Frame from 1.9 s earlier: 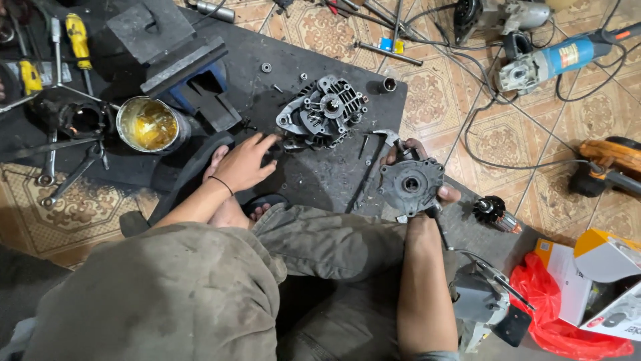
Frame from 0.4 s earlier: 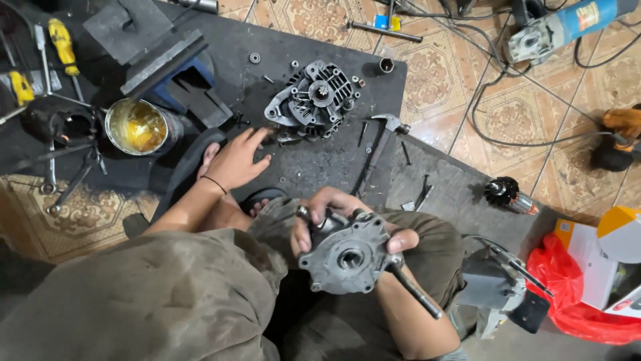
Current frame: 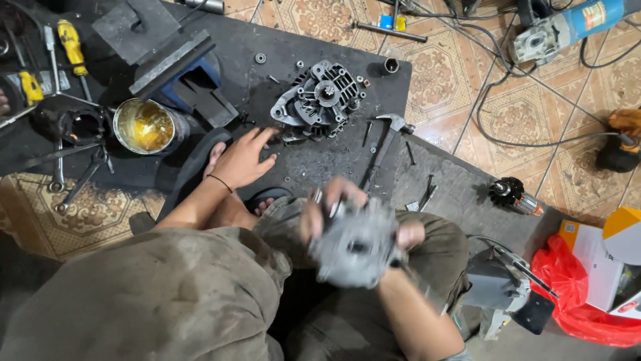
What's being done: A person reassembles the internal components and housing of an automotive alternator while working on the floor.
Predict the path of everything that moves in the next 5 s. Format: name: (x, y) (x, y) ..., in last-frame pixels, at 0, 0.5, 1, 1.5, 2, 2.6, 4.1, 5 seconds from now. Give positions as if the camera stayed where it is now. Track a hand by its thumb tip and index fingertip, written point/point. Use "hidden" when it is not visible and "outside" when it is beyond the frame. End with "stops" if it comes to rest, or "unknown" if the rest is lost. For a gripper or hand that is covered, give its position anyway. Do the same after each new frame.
round gray metal pump housing with pipe: (356, 246) (328, 244) (339, 266) (338, 270) (336, 267) (359, 182) (348, 153) (348, 152)
right hand: (395, 209)/(331, 194) (370, 232)/(293, 214) (383, 255)/(302, 237) (382, 261)/(303, 245) (381, 262)/(301, 244) (346, 206)/(347, 157) (364, 135)/(367, 136) (368, 136)/(365, 133)

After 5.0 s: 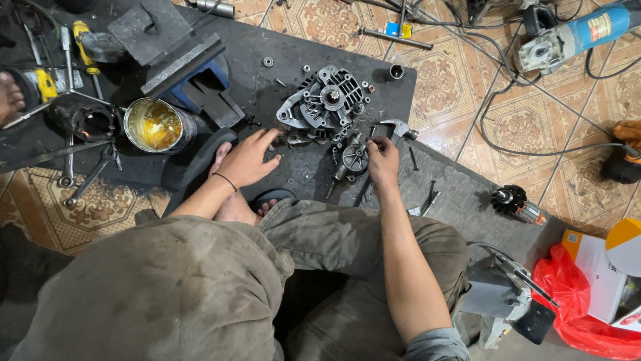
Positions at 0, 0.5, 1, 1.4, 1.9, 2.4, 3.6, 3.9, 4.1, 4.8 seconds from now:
left hand: (277, 159)/(280, 133) (275, 155)/(280, 133) (273, 152)/(275, 126) (273, 153)/(275, 124) stops

